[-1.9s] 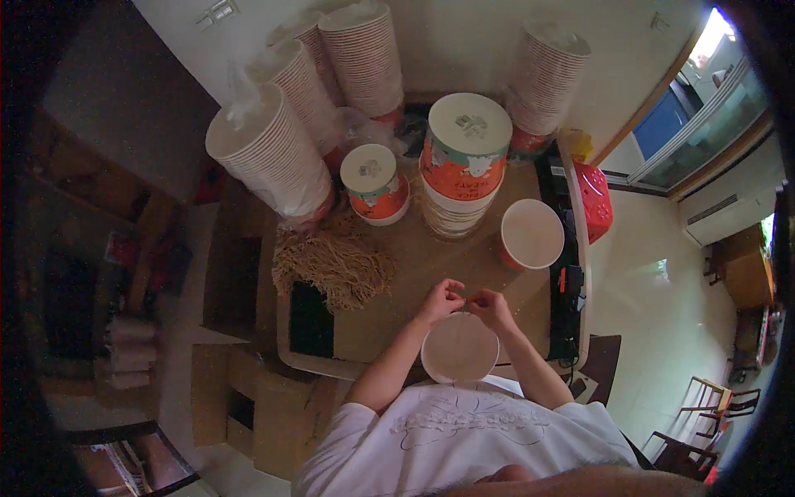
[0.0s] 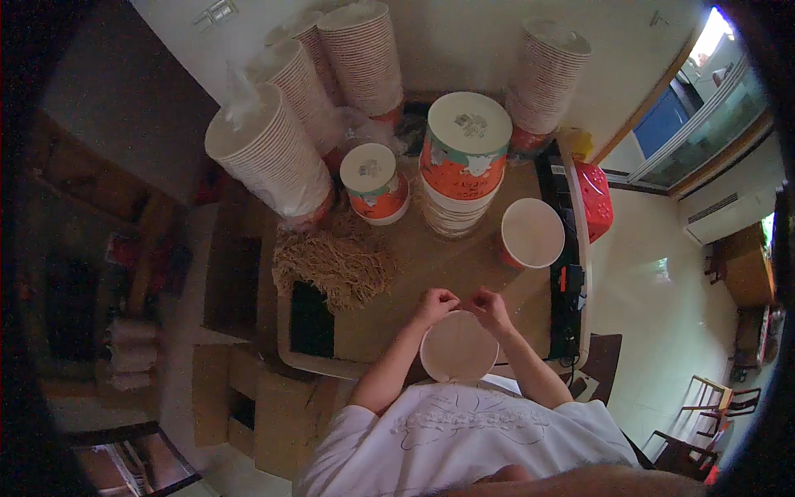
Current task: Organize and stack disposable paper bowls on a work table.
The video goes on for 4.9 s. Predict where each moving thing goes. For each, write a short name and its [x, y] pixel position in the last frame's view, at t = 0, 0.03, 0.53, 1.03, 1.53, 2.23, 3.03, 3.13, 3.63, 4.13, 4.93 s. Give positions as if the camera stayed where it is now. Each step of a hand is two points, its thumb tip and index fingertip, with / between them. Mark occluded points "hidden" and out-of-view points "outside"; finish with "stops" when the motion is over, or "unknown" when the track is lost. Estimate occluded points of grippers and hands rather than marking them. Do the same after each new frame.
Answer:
left hand: [457, 302]/[456, 301] [456, 302]/[456, 300] [458, 295]/[458, 294] [459, 306]/[455, 304] [461, 306]/[457, 305] [446, 306]/[439, 307] [471, 307]/[470, 306] [468, 301]/[466, 300] [464, 299]/[466, 297] [469, 292]/[469, 288] [467, 296]/[464, 295]
right hand: [467, 304]/[468, 303] [467, 305]/[468, 304] [464, 299]/[464, 306] [468, 299]/[466, 302] [468, 299]/[466, 300] [474, 308]/[474, 311] [484, 306]/[481, 308] [481, 308]/[480, 308] [478, 306]/[476, 305] [476, 294]/[476, 304] [479, 308]/[477, 313]

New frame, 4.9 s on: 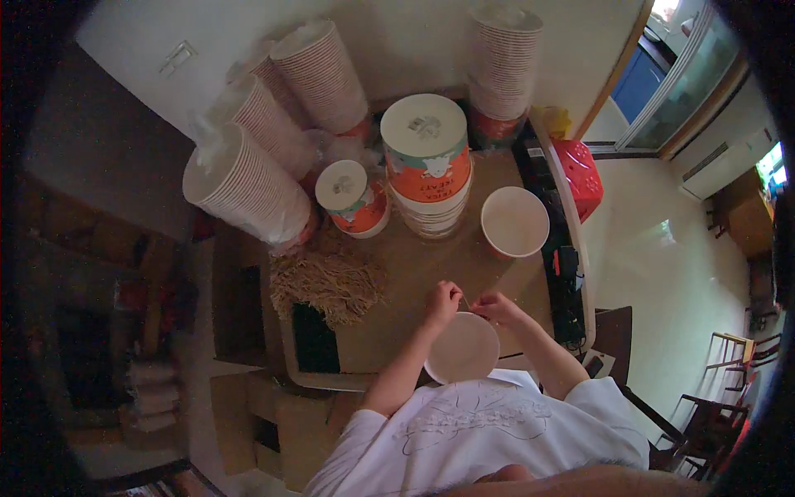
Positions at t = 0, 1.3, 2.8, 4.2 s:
brown twine handle: [467, 306] [463, 307] [462, 306] [445, 312]
left hand: [460, 295]/[457, 294] [460, 291]/[459, 291] [463, 292]/[461, 293] [416, 322]/[415, 325]

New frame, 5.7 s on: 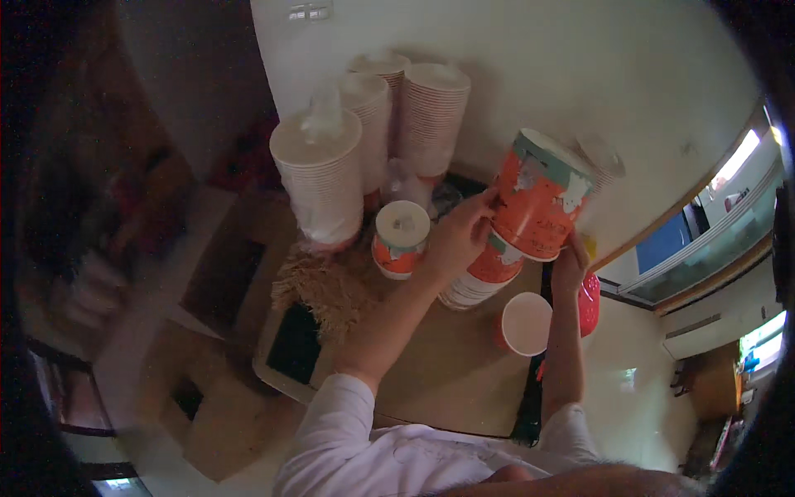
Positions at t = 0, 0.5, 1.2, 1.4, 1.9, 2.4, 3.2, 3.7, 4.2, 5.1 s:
orange and teal paper bowl: [539, 195] [536, 196] [516, 227] [516, 230] [504, 226] stops
left hand: [487, 222]/[488, 213] [481, 224]/[484, 217] [471, 268]/[470, 266] [466, 265]/[470, 266] [445, 247]/[444, 244] [445, 251]/[443, 245] [450, 247]/[446, 242] [453, 250]/[449, 247] [456, 238]/[453, 239] [453, 242]/[452, 240]
right hand: [565, 238]/[564, 221] [572, 233]/[566, 219] [553, 257]/[550, 249] [550, 263]/[547, 257] [534, 275]/[535, 269] [515, 240]/[515, 216] [514, 234]/[516, 226] [515, 236]/[517, 227] [514, 238]/[515, 230] [512, 243]/[510, 231]

